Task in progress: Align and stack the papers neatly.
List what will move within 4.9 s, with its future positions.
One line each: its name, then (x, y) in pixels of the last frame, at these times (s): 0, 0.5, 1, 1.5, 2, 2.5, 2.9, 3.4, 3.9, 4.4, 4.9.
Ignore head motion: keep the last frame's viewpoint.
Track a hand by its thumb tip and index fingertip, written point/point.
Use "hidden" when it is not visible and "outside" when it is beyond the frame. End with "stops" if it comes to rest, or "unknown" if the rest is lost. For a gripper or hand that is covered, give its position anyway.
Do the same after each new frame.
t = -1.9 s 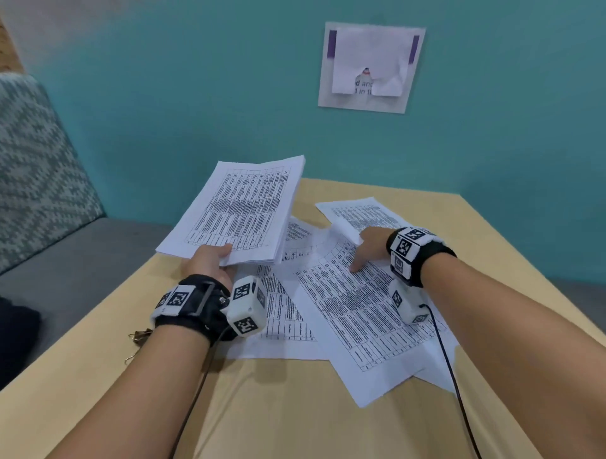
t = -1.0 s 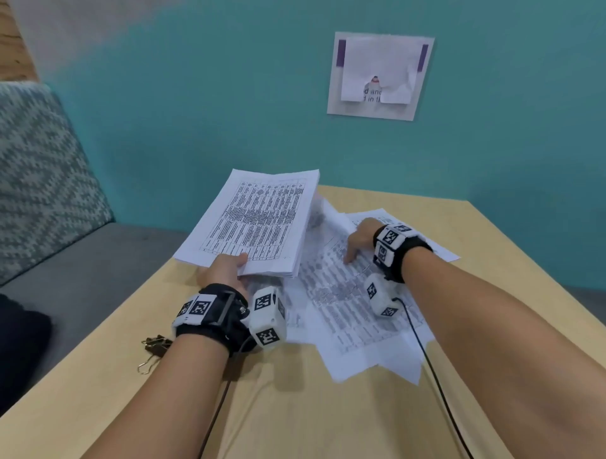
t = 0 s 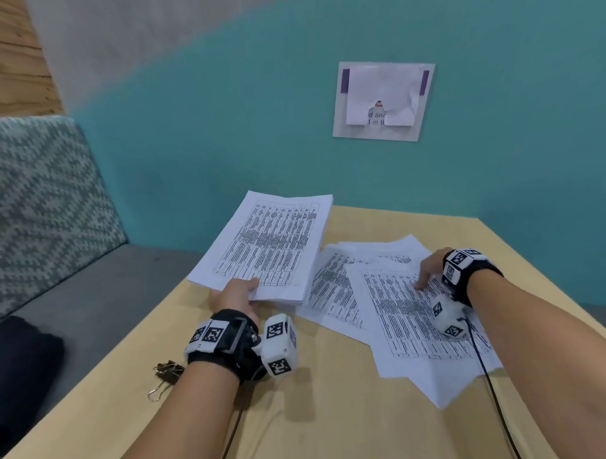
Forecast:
stack of printed papers: (268, 245) (267, 249) (302, 277) (339, 257) (355, 249) (340, 244) (346, 240) (356, 255) (383, 222) (381, 214) (382, 216)
loose printed sheets: (398, 308) (437, 218) (344, 240) hidden hidden hidden hidden hidden hidden hidden hidden
left hand: (264, 284)/(245, 281) (257, 289)/(236, 271) (294, 279)/(297, 264) (304, 261)/(311, 265) (314, 272)/(308, 265) (284, 284)/(277, 267) (274, 275)/(271, 250) (286, 273)/(285, 245) (319, 244)/(313, 227) (311, 232)/(307, 215) (314, 238)/(309, 217)
right hand: (415, 275)/(434, 262) (462, 228)/(492, 242) (385, 245)/(394, 247) (380, 270)/(381, 270) (376, 270)/(393, 279) (497, 229)/(436, 232) (446, 268)/(432, 264) (439, 276)/(433, 257) (453, 244)/(461, 235) (453, 226)/(456, 220) (453, 229)/(454, 223)

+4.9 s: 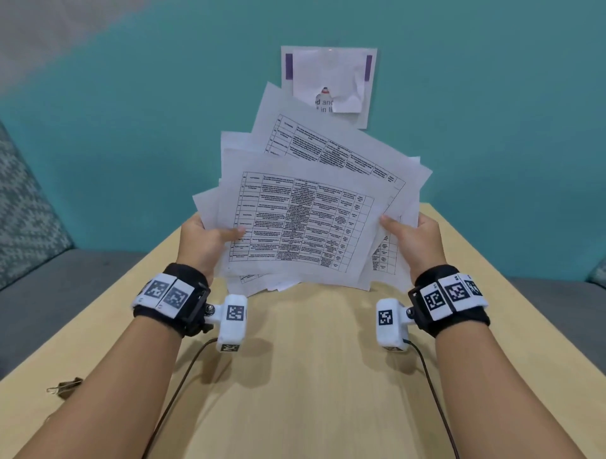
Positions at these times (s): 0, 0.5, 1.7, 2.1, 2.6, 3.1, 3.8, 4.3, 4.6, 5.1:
stack of printed papers: (312, 206) (310, 232) (285, 169) (329, 188) (315, 219) (316, 217) (315, 220) (317, 221) (316, 221) (320, 223)
left hand: (244, 233)/(239, 211) (243, 236)/(240, 214) (229, 214)/(221, 199) (249, 194)/(250, 188) (266, 216)/(267, 202) (266, 221)/(272, 202) stops
right hand: (383, 215)/(383, 209) (372, 233)/(378, 219) (366, 196)/(354, 206) (358, 208)/(365, 206) (347, 211)/(352, 201) (379, 161)/(372, 172) (393, 143)/(397, 145) (400, 138)/(399, 135) (400, 136)/(400, 145) (351, 209)/(375, 183)

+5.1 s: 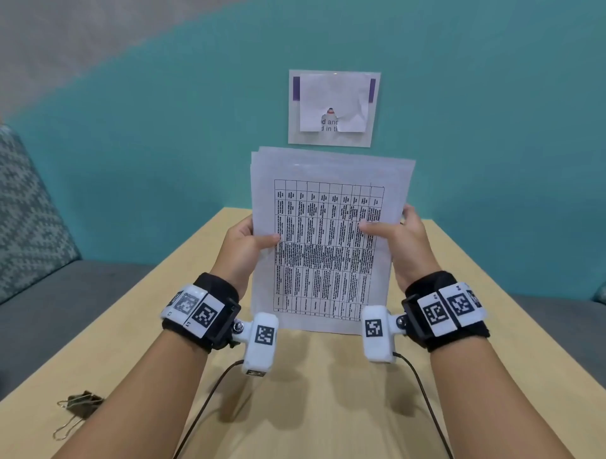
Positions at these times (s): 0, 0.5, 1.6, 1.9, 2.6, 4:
stack of printed papers: (328, 240) (323, 243) (317, 246) (334, 221) (331, 238) (332, 235)
left hand: (275, 240)/(282, 219) (267, 160)/(267, 147) (267, 163)/(252, 143) (277, 207)/(277, 187) (280, 232)/(286, 214) (284, 239)/(286, 220)
right hand: (358, 227)/(381, 202) (358, 227)/(364, 205) (356, 227)/(362, 205) (376, 202)/(389, 183) (375, 239)/(371, 221) (372, 244)/(367, 228)

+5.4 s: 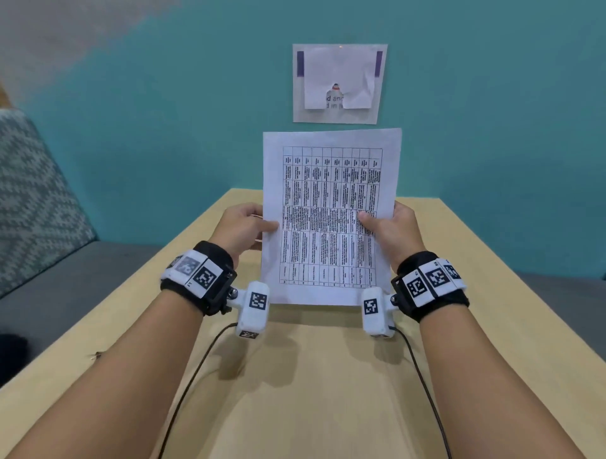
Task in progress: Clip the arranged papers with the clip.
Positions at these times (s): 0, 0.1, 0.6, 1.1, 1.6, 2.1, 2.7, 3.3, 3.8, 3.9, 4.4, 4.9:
stack of printed papers: (329, 219) (322, 215) (256, 234) (262, 234) (268, 233) (259, 231) (261, 241) (267, 238) (287, 231) (289, 230) (284, 228) (306, 271)
black binder clip: (98, 355) (98, 355) (98, 355) (114, 333) (142, 230) (175, 143) (175, 154) (197, 164) (225, 142) (228, 142) (216, 146) (285, 202)
left hand: (274, 227)/(277, 221) (240, 228)/(242, 220) (117, 333)/(83, 353) (109, 321)/(100, 337) (147, 231)/(87, 205) (185, 157)/(125, 126) (166, 156)/(101, 106) (196, 166)/(184, 130) (219, 136)/(223, 115) (223, 147)/(226, 117) (238, 183)/(220, 155) (249, 267)/(248, 257)
right hand: (358, 215)/(361, 204) (350, 211)/(353, 203) (289, 224)/(291, 213) (293, 226)/(295, 213) (300, 221)/(301, 208) (295, 214)/(296, 199) (305, 215)/(302, 198) (310, 215)/(308, 200) (323, 210)/(325, 195) (325, 208)/(326, 192) (319, 210)/(317, 193) (357, 257)/(356, 251)

